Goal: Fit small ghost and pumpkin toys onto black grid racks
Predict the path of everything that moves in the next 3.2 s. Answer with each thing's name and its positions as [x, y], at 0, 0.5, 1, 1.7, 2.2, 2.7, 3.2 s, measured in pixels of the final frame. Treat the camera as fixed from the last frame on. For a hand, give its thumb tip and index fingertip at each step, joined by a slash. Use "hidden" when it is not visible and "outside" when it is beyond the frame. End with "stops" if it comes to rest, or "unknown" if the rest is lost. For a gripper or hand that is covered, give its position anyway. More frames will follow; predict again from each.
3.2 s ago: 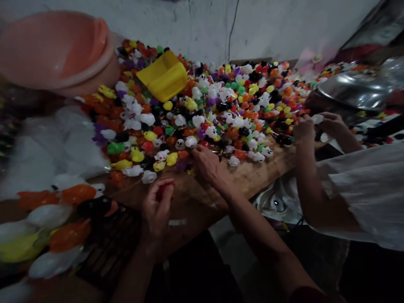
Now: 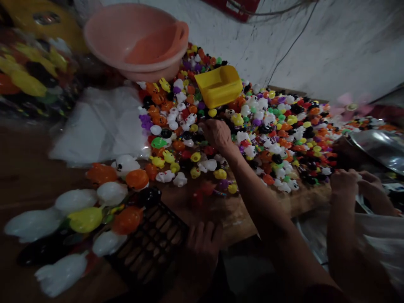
small orange toy on a stick: hidden hidden hidden hidden [220, 166] [225, 210] [222, 209]
left hand: [210, 232]/[218, 223] [211, 230]/[217, 223] [218, 230]/[220, 229] [188, 153]/[185, 149] [226, 168]/[222, 158] [224, 197]/[226, 205] [226, 208]/[228, 200]
right hand: [203, 128]/[203, 132] [200, 126]/[199, 125] [241, 204]/[239, 201] [238, 208]/[233, 204] [232, 211]/[228, 208] [239, 195]/[234, 196] [257, 128]/[256, 127]

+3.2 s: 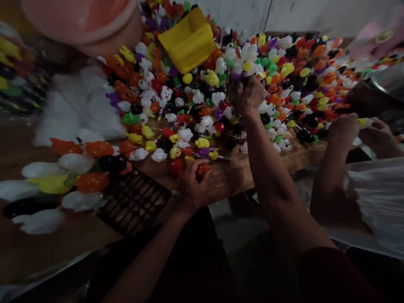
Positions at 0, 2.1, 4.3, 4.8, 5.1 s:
small orange toy on a stick: [202, 172] [204, 166] hidden [227, 163] [227, 163]
white ghost toy with black collar: hidden hidden [218, 143] [208, 145] [203, 146]
orange pumpkin toy with white collar: hidden hidden [246, 122] [236, 127] [245, 136]
left hand: [206, 170]/[208, 163] [208, 179]/[210, 177] [227, 155]/[227, 153] unknown
right hand: [240, 83]/[239, 84] [208, 153]/[209, 155] [246, 128]/[247, 127] [232, 130]/[239, 131] [242, 137]/[247, 138]

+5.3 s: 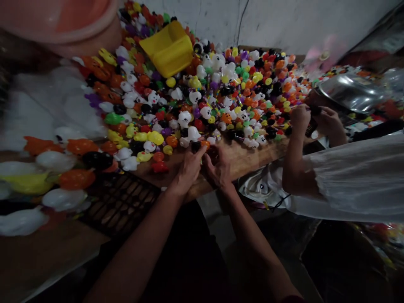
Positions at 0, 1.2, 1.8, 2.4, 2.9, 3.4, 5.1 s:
white ghost toy with black collar: [194, 135] [149, 226] [134, 252] [123, 259] [126, 252] [126, 252] outside
orange pumpkin toy with white collar: [205, 144] hidden [102, 195] [100, 215] [86, 218] [88, 219] [55, 225]
left hand: [207, 144]/[205, 138] [127, 236]/[136, 211] [109, 256]/[120, 227] [107, 260]/[115, 230] [106, 258]/[115, 227] [106, 255]/[118, 226] outside

